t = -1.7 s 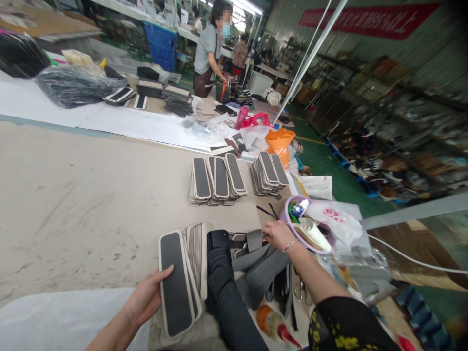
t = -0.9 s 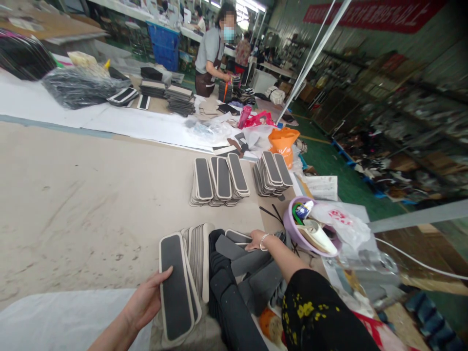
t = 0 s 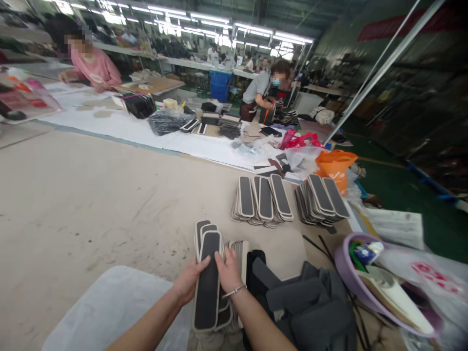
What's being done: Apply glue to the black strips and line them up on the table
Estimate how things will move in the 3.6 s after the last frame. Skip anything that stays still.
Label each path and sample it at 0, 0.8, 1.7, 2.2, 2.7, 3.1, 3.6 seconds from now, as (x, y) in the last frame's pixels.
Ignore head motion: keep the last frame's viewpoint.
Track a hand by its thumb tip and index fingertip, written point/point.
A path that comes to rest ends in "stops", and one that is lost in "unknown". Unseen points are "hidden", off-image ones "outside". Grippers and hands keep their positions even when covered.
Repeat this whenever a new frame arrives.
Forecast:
stack of beige-edged black panels: (211, 290) (187, 249) (182, 233) (233, 203) (250, 197) stops
left hand: (212, 257)/(215, 251) (188, 262)/(182, 245) (187, 242)/(187, 240) (235, 192)/(233, 193) (247, 189)/(244, 190) (242, 206)/(239, 200) (237, 281)/(250, 278)
right hand: (216, 254)/(217, 248) (187, 264)/(196, 245) (193, 250)/(193, 239) (237, 220)/(243, 216) (250, 212)/(252, 214) (258, 223)/(259, 222) (259, 257)/(263, 259)

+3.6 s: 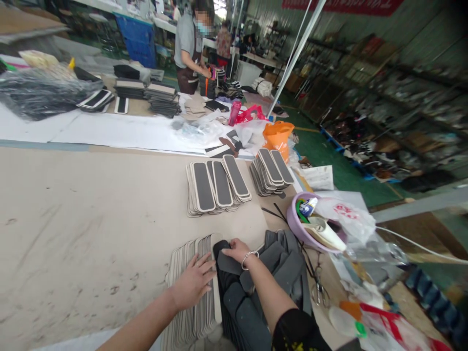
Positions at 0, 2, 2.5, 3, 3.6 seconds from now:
single beige-edged black panel: hidden (215, 191) (229, 187) (222, 177) (222, 177)
black strip: (233, 264) hidden hidden hidden (239, 285)
right hand: (225, 248)/(229, 246) (204, 162)/(208, 162) (211, 159)/(216, 154) (213, 183)/(216, 174) (241, 333)/(252, 303)

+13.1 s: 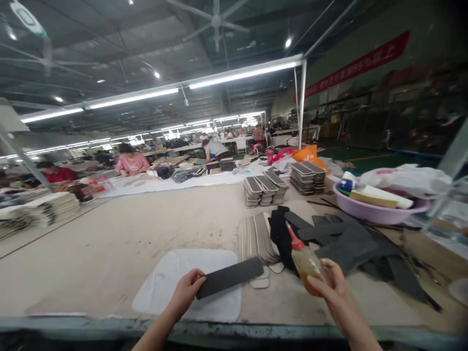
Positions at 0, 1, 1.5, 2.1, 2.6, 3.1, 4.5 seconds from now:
glue bottle with red nozzle: (307, 265) (226, 294) (197, 311) (185, 312) (184, 313) (210, 300) (190, 315)
black strip: (230, 277) (200, 289) stops
left hand: (206, 276)/(205, 280) (166, 312)/(173, 300) (163, 319)/(173, 314) stops
right hand: (312, 275)/(319, 261) (226, 302)/(237, 281) (201, 317)/(204, 299) (190, 321)/(190, 305) (191, 321)/(187, 308) (214, 309)/(213, 295) (193, 319)/(196, 305)

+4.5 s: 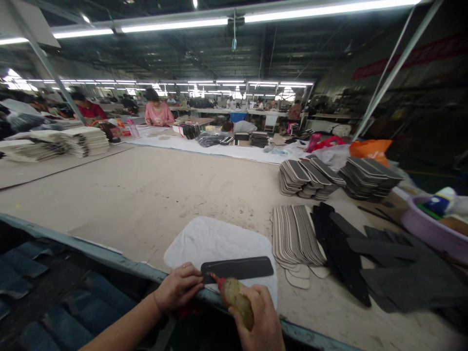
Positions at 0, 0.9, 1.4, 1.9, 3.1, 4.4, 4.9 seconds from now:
glue bottle with red nozzle: (235, 299) (272, 305) (247, 308) (304, 298) (229, 291) (407, 313) (411, 311)
black strip: (237, 269) (237, 269) (238, 268) (234, 268) (238, 267) (242, 203) (257, 183)
left hand: (199, 284)/(205, 284) (199, 284)/(205, 281) (199, 284)/(206, 283) (198, 282)/(206, 282) (198, 284)/(204, 284) (235, 188)/(231, 192) (259, 189)/(254, 189)
right hand: (239, 305)/(242, 292) (273, 316)/(283, 302) (250, 315)/(253, 300) (302, 302)/(312, 292) (232, 296)/(236, 283) (448, 332)/(427, 316) (452, 324)/(420, 308)

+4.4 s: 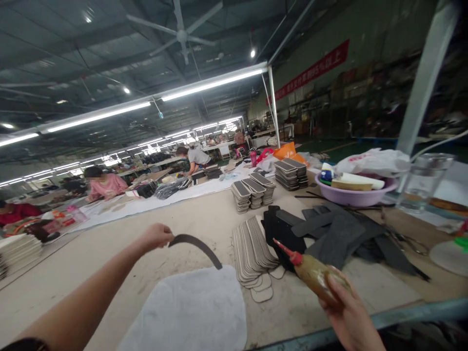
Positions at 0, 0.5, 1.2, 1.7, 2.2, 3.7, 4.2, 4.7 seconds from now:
glue bottle with red nozzle: (316, 277) (318, 273) (316, 273) (334, 272) (334, 271) (221, 335) (203, 350) (237, 322)
black strip: (197, 244) (212, 217) (211, 229) stops
black strip: hidden hidden hidden (311, 223) (283, 218) (215, 315) stops
left hand: (171, 238)/(170, 243) (205, 224)/(203, 226) (239, 221)/(238, 222) (303, 235)/(300, 233) (266, 228)/(266, 227) outside outside outside
right hand: (330, 277)/(330, 269) (331, 269)/(327, 265) (333, 268)/(325, 263) (353, 272)/(340, 268) (353, 271)/(343, 265) (224, 338)/(234, 313) outside/(206, 339) (239, 328)/(241, 314)

